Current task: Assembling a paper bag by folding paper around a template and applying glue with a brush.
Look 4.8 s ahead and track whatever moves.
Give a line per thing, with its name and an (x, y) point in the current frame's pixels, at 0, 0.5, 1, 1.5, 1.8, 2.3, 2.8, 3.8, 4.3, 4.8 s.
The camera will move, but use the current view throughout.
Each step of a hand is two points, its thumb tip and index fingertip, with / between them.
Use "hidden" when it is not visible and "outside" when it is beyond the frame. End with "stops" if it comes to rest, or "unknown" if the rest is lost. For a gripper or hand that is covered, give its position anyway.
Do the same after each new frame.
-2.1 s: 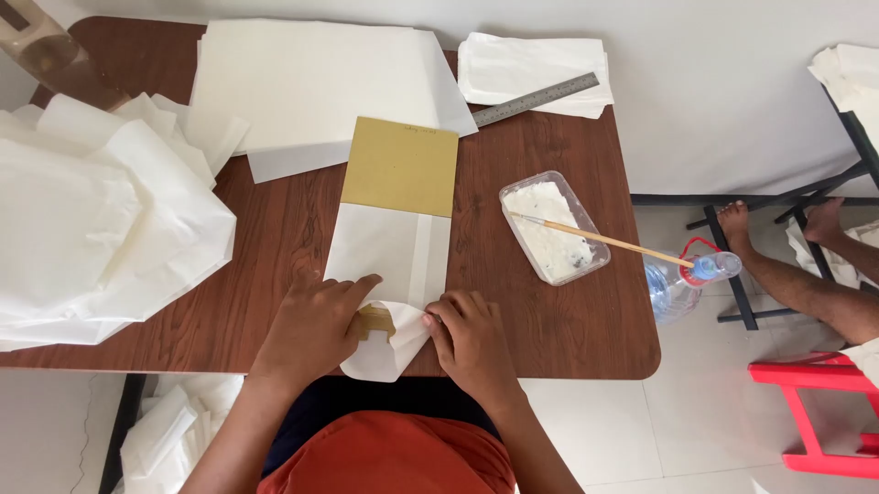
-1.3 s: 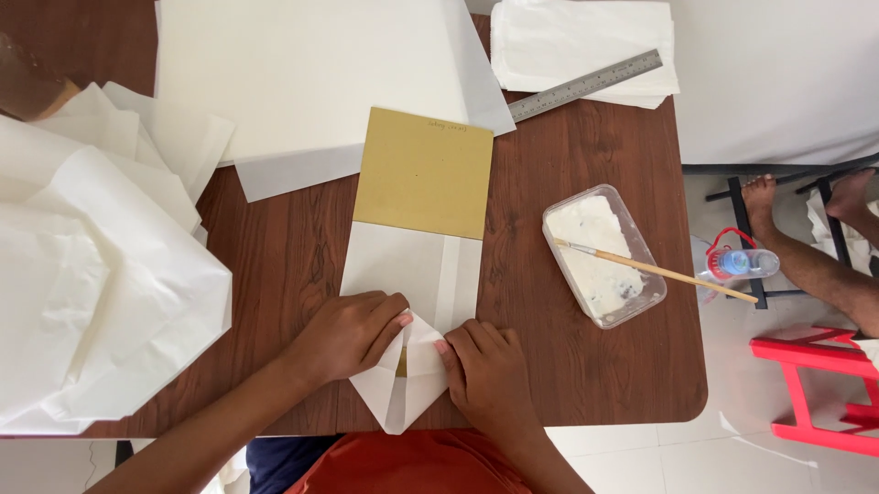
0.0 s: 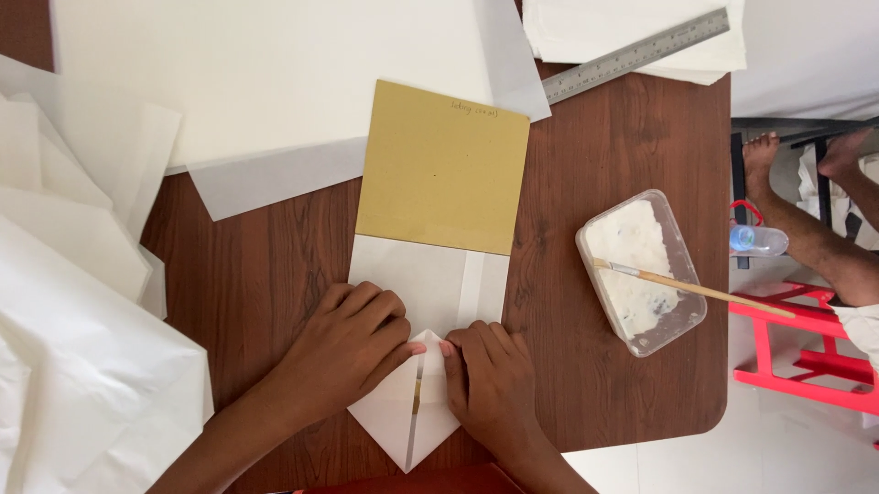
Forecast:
white paper bag: (426, 333) (425, 327) (427, 325) (423, 328) (422, 333) (418, 343) (418, 350) (427, 370) (446, 356) (445, 318)
wooden glue brush: (691, 288) (691, 288) (691, 288) (691, 288) (691, 288) (691, 288) (691, 288) (691, 288) (705, 285) (748, 372)
left hand: (421, 343)/(392, 343) (411, 348)/(385, 349) (409, 324)/(392, 321) (387, 361)/(362, 365) (386, 359)/(359, 363) (378, 344)/(430, 332) (391, 357)/(430, 318) (399, 364)/(441, 330) (429, 370)/(459, 326) (423, 347)/(446, 299)
right hand: (445, 342)/(449, 351) (445, 337)/(443, 340) (435, 334)/(450, 342) (451, 338)/(460, 359) (459, 356)/(467, 368) (447, 355)/(453, 345) (435, 384)/(425, 355) (726, 380)/(717, 381) (777, 293)/(748, 296) (772, 384)/(772, 374)

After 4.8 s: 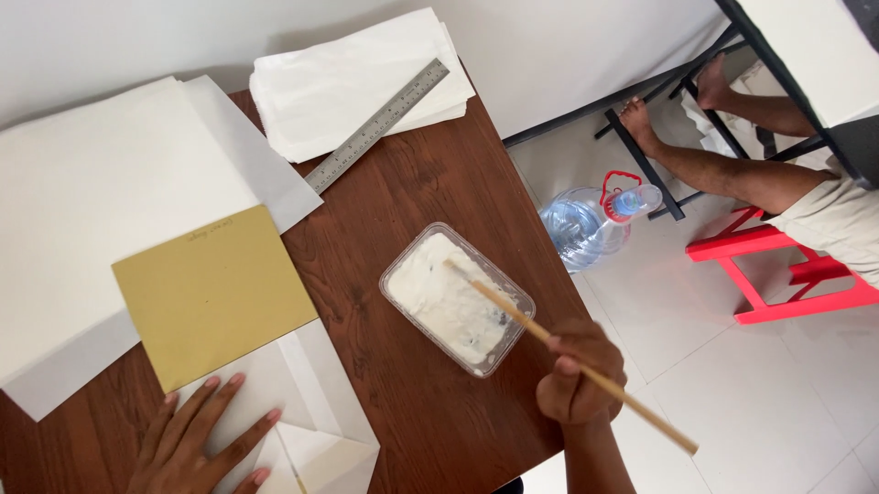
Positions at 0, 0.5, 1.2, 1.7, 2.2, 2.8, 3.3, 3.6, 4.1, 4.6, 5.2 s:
white paper bag: (282, 423) (283, 405) (280, 448) (258, 473) stops
wooden glue brush: (566, 354) (563, 350) (534, 331) outside (411, 442) outside outside outside (433, 480) (437, 451) (421, 442)
left hand: (267, 462)/(272, 406) (235, 415)/(272, 401) (265, 480)/(273, 428) outside/(261, 428) outside/(267, 420) stops
right hand: (567, 362)/(556, 354) (571, 353)/(553, 339) (586, 323)/(559, 331) outside (419, 446)/(410, 442) outside outside outside outside/(436, 478) (451, 468)/(442, 457) (426, 450)/(419, 449)

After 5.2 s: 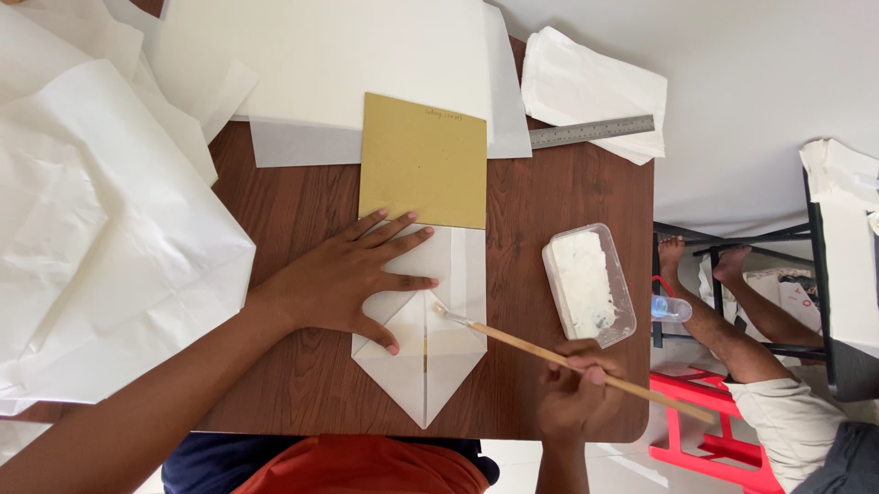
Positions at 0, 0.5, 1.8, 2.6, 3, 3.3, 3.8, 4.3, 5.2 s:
wooden glue brush: (570, 362) (593, 375) (575, 383) (559, 353) (561, 357) (584, 372) (670, 363) (627, 310) (623, 305)
left hand: (401, 353)/(436, 283) (400, 353)/(436, 283) (398, 357)/(435, 267) (400, 358)/(436, 268) (399, 358)/(436, 268) (398, 358)/(436, 268) (400, 343)/(423, 291) (401, 322)/(405, 306) (392, 317)/(380, 321)
right hand: (591, 367)/(573, 365) (616, 374)/(588, 374) (595, 390)/(569, 382) (578, 349)/(551, 349) (573, 354)/(549, 349) (610, 372)/(581, 368) (708, 373)/(676, 366) (665, 304)/(632, 327) (665, 342)/(638, 365)

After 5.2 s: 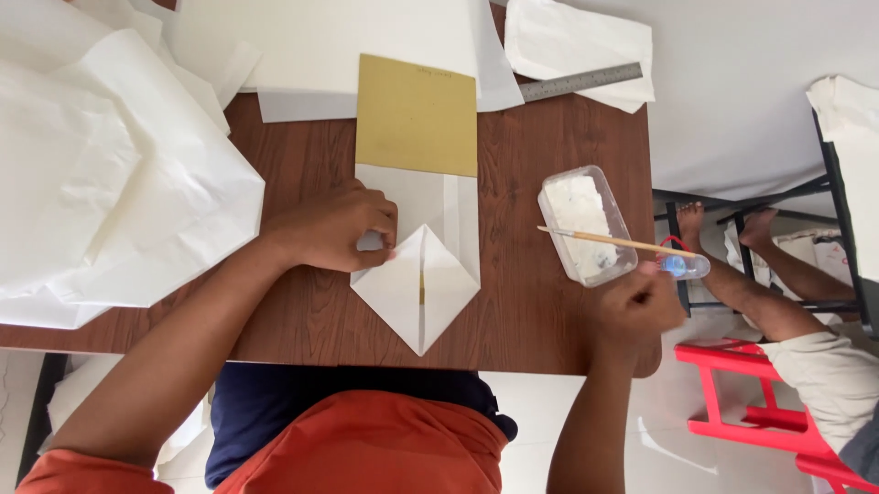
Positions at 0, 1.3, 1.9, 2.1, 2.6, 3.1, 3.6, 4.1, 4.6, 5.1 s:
right hand: (657, 265)/(635, 293) (448, 254)/(447, 251) (443, 251)/(442, 249) (444, 251)/(440, 248) (444, 252)/(441, 247) (446, 258)/(444, 255) (444, 257)/(441, 247) (448, 252)/(435, 254) (419, 271)/(425, 263) (418, 280)/(425, 284)

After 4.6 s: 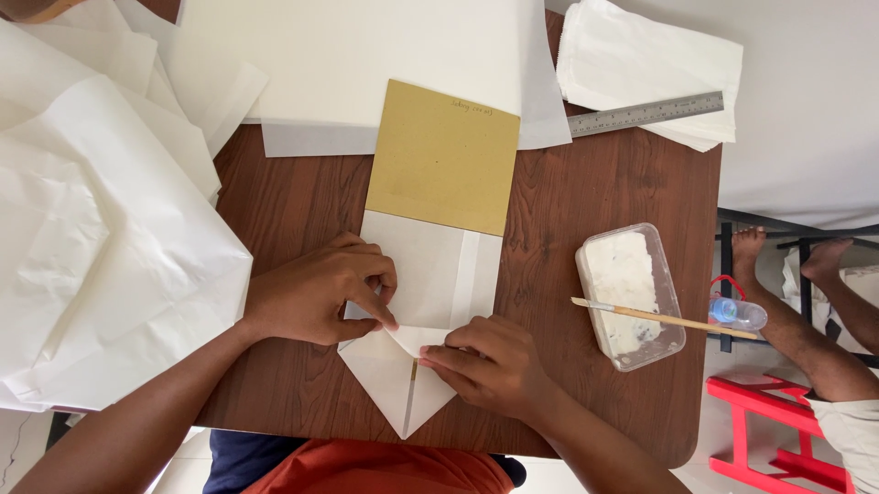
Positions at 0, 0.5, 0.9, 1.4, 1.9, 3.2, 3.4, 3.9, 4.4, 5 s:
white paper bag: (422, 313) (421, 313) (421, 314) (426, 319) (428, 323) (425, 318) (426, 318) (430, 323) (430, 346) (429, 346)
yellow-brown cardboard template: (444, 158) (444, 158) (444, 158) (449, 162) (441, 161) (439, 158) (440, 158) (445, 163) (441, 173) (449, 185)
left hand: (381, 327)/(395, 336) (378, 325)/(394, 337) (377, 328)/(391, 337) (415, 365)/(396, 337) (404, 359)/(399, 338) (396, 352)/(397, 334) (402, 356)/(397, 331) (382, 357)/(401, 335) (384, 349)/(373, 298) (395, 461)/(391, 429)
right hand: (424, 355)/(430, 351) (422, 364)/(429, 370) (423, 364)/(425, 370) (427, 350)/(442, 320) (458, 337)/(442, 337) (485, 335)/(461, 348) (488, 336)/(467, 352) (471, 365)/(432, 371) (493, 424)/(493, 410) (414, 474)/(427, 454)

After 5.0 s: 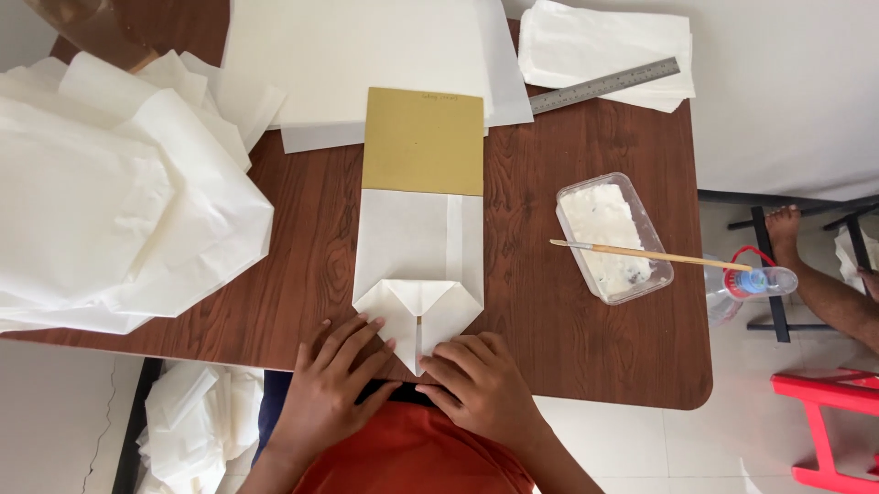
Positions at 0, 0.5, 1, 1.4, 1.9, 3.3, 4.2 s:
left hand: (400, 377)/(393, 346) (405, 383)/(388, 370) (400, 358)/(401, 360) (388, 344)/(386, 342) (398, 340)/(389, 336) (409, 316)/(387, 324) (399, 316)/(383, 314)
right hand: (415, 383)/(424, 363) (424, 379)/(433, 385) (425, 375)/(439, 359) (443, 350)/(443, 347) (436, 339)/(441, 340) (417, 313)/(451, 300) (442, 337)/(442, 298)

